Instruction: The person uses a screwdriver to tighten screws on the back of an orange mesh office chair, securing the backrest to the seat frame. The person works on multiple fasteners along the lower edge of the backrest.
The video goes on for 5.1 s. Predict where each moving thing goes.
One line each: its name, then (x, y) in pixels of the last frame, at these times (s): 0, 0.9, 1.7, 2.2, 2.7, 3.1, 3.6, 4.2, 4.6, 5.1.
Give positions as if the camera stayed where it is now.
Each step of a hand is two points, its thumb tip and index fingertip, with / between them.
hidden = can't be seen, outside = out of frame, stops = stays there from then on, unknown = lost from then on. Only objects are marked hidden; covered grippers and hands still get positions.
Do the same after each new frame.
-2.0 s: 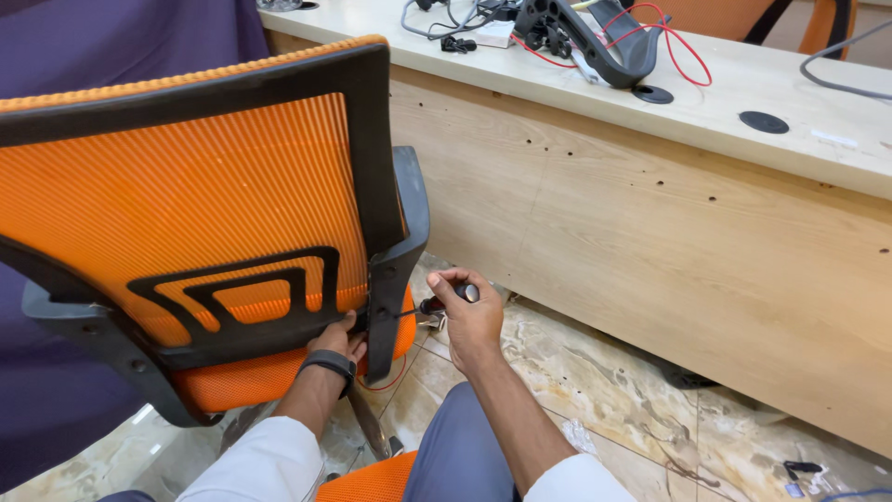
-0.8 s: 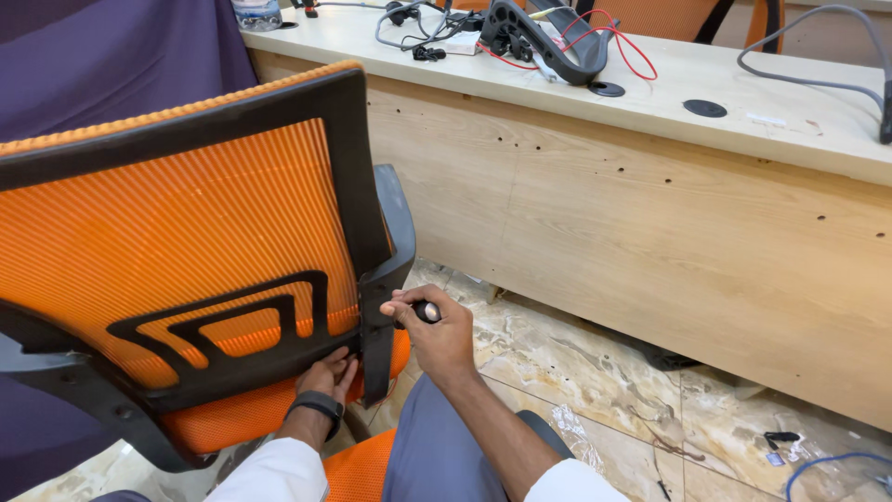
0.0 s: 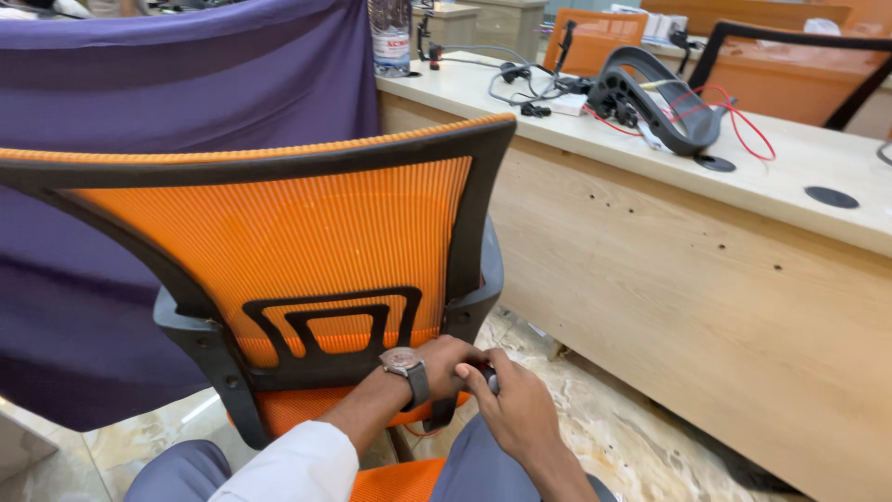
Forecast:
red and black screwdriver: (482, 374) (480, 356) (477, 352) (475, 350) (475, 354) (464, 352) (483, 363) (464, 372) (471, 361) (471, 351)
left hand: (476, 385)/(491, 361) (475, 364)/(487, 346) (475, 368)/(486, 348) (481, 367)/(491, 343) (477, 367)/(472, 349) (464, 366)/(472, 335) (333, 334)/(305, 357) (455, 386)/(454, 357) (465, 366)/(478, 356) (464, 358)/(471, 343)
right hand: (461, 365)/(480, 361) (472, 362)/(484, 337) (477, 352)/(483, 346) (462, 351)/(480, 340) (474, 340)/(494, 347) (449, 356)/(465, 337) (477, 368)/(480, 358) (467, 387)/(467, 366) (447, 360)/(473, 362) (450, 345)/(476, 348)

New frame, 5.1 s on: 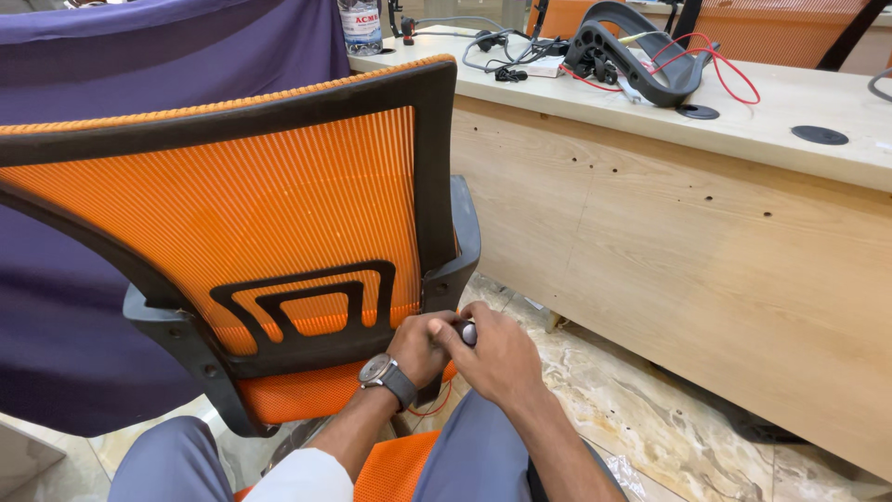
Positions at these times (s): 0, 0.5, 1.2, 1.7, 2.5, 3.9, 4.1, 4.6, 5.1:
red and black screwdriver: (461, 329) (440, 320) (457, 323) (453, 331) (460, 318) (461, 317) (456, 320) (447, 324) (454, 328)
left hand: (456, 336)/(462, 322) (441, 335)/(439, 308) (452, 333)/(460, 309) (467, 347)/(470, 327) (464, 335)/(466, 317) (457, 329)/(468, 308) (451, 333)/(454, 307) (447, 333)/(450, 320) (452, 335)/(452, 321)
right hand: (438, 324)/(466, 325) (427, 340)/(437, 303) (446, 331)/(457, 312) (439, 325)/(457, 318) (446, 319)/(456, 301) (449, 326)/(460, 300) (443, 313)/(449, 301) (442, 325)/(448, 299) (445, 305)/(475, 296)

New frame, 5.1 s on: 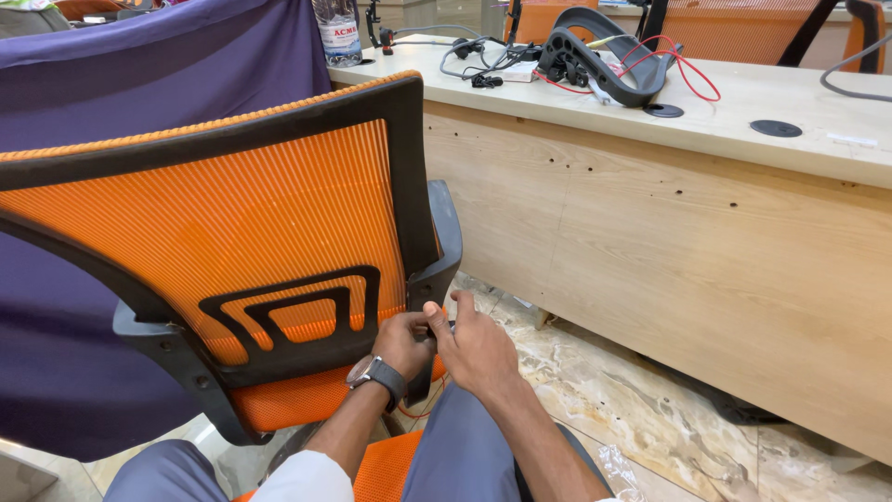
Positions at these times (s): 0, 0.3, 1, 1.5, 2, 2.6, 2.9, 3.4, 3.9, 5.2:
orange mesh office chair: (269, 251) (269, 251) (269, 251) (269, 251) (269, 251) (279, 255) (294, 260) (282, 260) (279, 274) (278, 272)
red and black screwdriver: (439, 328) (433, 326) (441, 324) (445, 331) (448, 333) (456, 337) (500, 304) (532, 316) (460, 313) (448, 329)
left hand: (438, 335)/(438, 321) (439, 336)/(443, 322) (440, 326)/(445, 324) (442, 337)/(454, 320) (446, 339)/(456, 317) (378, 331)/(365, 319) (339, 340)/(319, 349) (376, 349)/(370, 368) (365, 371)/(349, 380) (347, 350)/(339, 363)
right hand: (429, 306)/(458, 295) (423, 316)/(445, 304) (431, 316)/(443, 304) (435, 330)/(446, 297) (439, 337)/(455, 327) (461, 345)/(465, 339) (516, 303)/(522, 295) (540, 295)/(546, 286) (457, 304)/(455, 287) (447, 348)/(448, 309)

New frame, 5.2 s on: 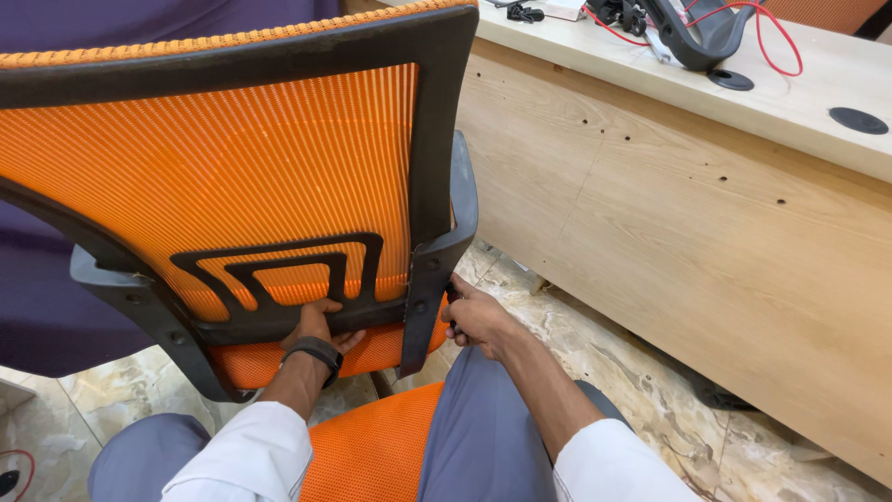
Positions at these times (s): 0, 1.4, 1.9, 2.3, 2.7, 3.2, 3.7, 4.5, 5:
orange mesh office chair: (268, 209) (266, 192) (243, 200) stops
red and black screwdriver: (452, 297) (458, 326) (460, 317) (436, 309) (435, 313) (447, 315) (438, 315) (440, 322) (436, 340)
left hand: (338, 303)/(328, 315) (424, 312)/(427, 289) (445, 323)/(455, 303) (440, 315)/(449, 289) (434, 319)/(450, 292) (445, 319)/(457, 297) (434, 324)/(451, 295) (430, 323)/(440, 303) (426, 323)/(436, 325)
right hand: (449, 318)/(453, 274) (460, 349)/(453, 321) (456, 335)/(460, 289) (410, 311)/(444, 300) (424, 325)/(436, 304) (440, 323)/(449, 299) (432, 330)/(440, 307) (435, 334)/(445, 313) (436, 365)/(436, 332)

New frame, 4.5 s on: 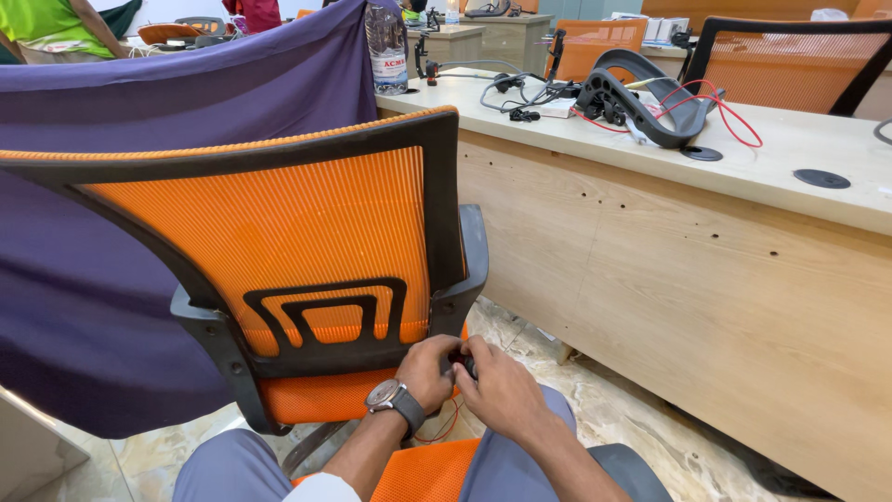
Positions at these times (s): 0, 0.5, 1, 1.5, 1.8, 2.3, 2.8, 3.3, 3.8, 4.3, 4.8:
red and black screwdriver: (461, 361) (459, 381) (459, 374) (459, 379) (462, 381) (463, 369) (466, 370) (461, 368) (475, 360) (476, 368) (475, 368)
left hand: (453, 365)/(461, 347) (450, 369)/(459, 371) (452, 354)/(461, 367) (448, 365)/(454, 376) (457, 372)/(459, 373) (458, 346)/(466, 363) (462, 354)/(467, 366) (463, 367)/(472, 366) (466, 346)/(473, 353) (468, 361)/(474, 362) (471, 360)/(475, 363)
right hand: (457, 369)/(465, 352) (459, 397)/(458, 369) (460, 395)/(466, 373) (457, 392)/(468, 378) (450, 389)/(477, 377) (466, 389)/(471, 365) (466, 379)/(476, 370) (476, 366)/(490, 380) (469, 363)/(486, 338) (475, 373)/(488, 350) (472, 373)/(478, 358)

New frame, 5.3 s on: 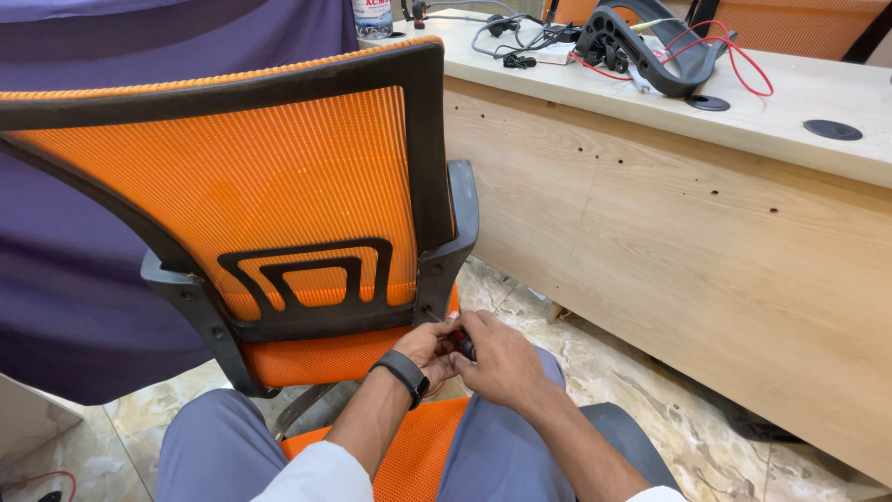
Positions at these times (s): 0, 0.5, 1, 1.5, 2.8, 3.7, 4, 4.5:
red and black screwdriver: (463, 340) (469, 333) (462, 339) (467, 324) (476, 297) (483, 296) (478, 300) (475, 310)
left hand: (451, 314)/(461, 326) (455, 316)/(464, 324) (452, 322)/(461, 330) (454, 303)/(462, 325) (483, 312)/(483, 279) (479, 304)/(480, 280) (477, 309)/(471, 294) (475, 324)/(473, 297)
right hand: (452, 356)/(459, 324) (468, 347)/(467, 319) (462, 361)/(468, 326) (470, 336)/(477, 316) (492, 300)/(490, 273) (475, 298)/(486, 282) (471, 299)/(482, 301) (477, 302)/(488, 297)

